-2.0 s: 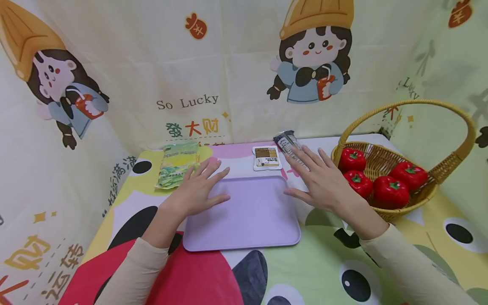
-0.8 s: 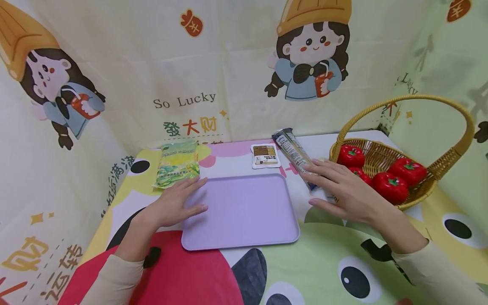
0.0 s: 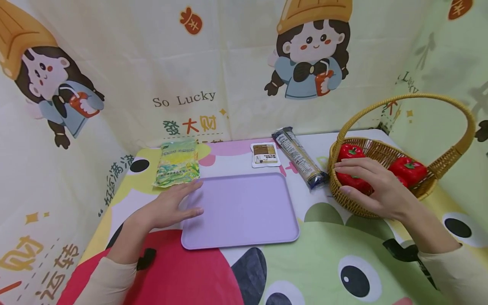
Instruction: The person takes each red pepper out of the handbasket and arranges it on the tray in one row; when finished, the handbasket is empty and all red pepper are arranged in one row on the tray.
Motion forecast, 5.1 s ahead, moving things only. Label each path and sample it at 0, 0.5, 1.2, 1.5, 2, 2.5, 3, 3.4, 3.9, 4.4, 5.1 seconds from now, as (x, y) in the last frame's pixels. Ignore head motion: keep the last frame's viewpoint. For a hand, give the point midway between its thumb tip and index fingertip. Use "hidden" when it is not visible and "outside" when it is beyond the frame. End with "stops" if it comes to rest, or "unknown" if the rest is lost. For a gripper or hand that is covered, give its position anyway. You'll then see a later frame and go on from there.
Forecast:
red bell pepper: (389, 186) (389, 186) (389, 186) (389, 186) (389, 186) (389, 186) (389, 186) (389, 186) (386, 184) (386, 180) (384, 174)
left hand: (200, 199) (196, 203) (192, 211) (192, 213) (191, 215) (191, 217) stops
right hand: (343, 183) (358, 178) (373, 180) (378, 181) (382, 179) (385, 179) (385, 181) (385, 184) (388, 184) (391, 177) (392, 171)

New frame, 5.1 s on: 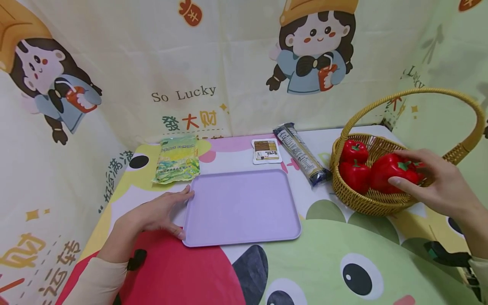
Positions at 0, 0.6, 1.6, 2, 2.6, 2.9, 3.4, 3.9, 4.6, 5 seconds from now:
red bell pepper: (392, 174) (382, 167) (354, 165) (343, 164) (324, 158) (314, 157) (298, 159) (285, 163) (258, 173) (244, 177)
right hand: (398, 169) (388, 164) (358, 164) (346, 161) (328, 157) (316, 156) (299, 158) (284, 163) (256, 173) (242, 177)

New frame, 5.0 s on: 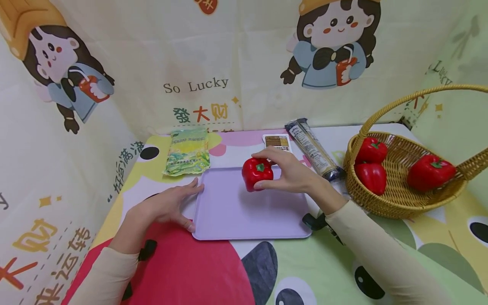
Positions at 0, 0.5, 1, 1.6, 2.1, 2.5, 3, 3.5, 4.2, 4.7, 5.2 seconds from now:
red bell pepper: (257, 174) (236, 176) (223, 175) (217, 183) stops
right hand: (254, 174) (231, 176) (217, 175) (211, 181) (209, 185) (209, 185) (212, 182) (227, 182) (254, 189) (273, 191) (300, 187)

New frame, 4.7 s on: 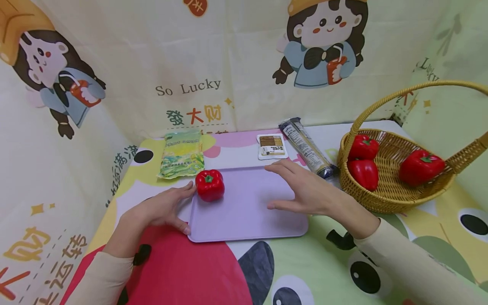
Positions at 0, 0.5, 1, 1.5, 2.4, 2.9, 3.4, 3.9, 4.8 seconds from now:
red bell pepper: (363, 175) (363, 175) (363, 175) (363, 175) (363, 175) (365, 173) (366, 174) (372, 171) (369, 159)
right hand: (266, 189) (293, 185) (323, 177) (349, 167) (369, 158) (367, 165) (366, 167) (374, 160) (375, 154)

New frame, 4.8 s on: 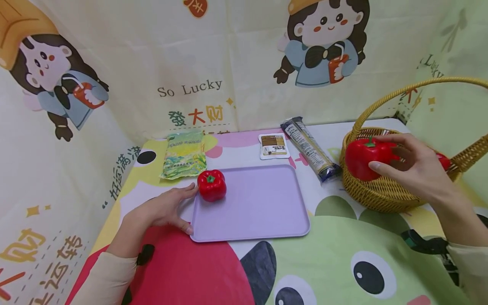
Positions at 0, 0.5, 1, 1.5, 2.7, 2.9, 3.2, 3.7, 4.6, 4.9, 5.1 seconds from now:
red bell pepper: (368, 158) (341, 161) (315, 162) (286, 166) (255, 176) (254, 177) (250, 178) (245, 180) (242, 184) stops
right hand: (378, 153) (351, 158) (323, 161) (293, 168) (257, 176) (254, 177) (250, 178) (245, 179) (239, 183) stops

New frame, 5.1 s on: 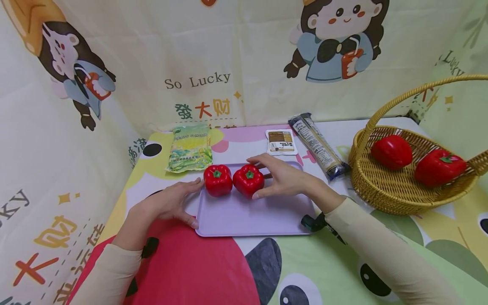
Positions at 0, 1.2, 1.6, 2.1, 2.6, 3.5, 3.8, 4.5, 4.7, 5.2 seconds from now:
right hand: (249, 180) (300, 172) (321, 173) (358, 177) (391, 169) (425, 158) (433, 157) (426, 169) (422, 170) (430, 161)

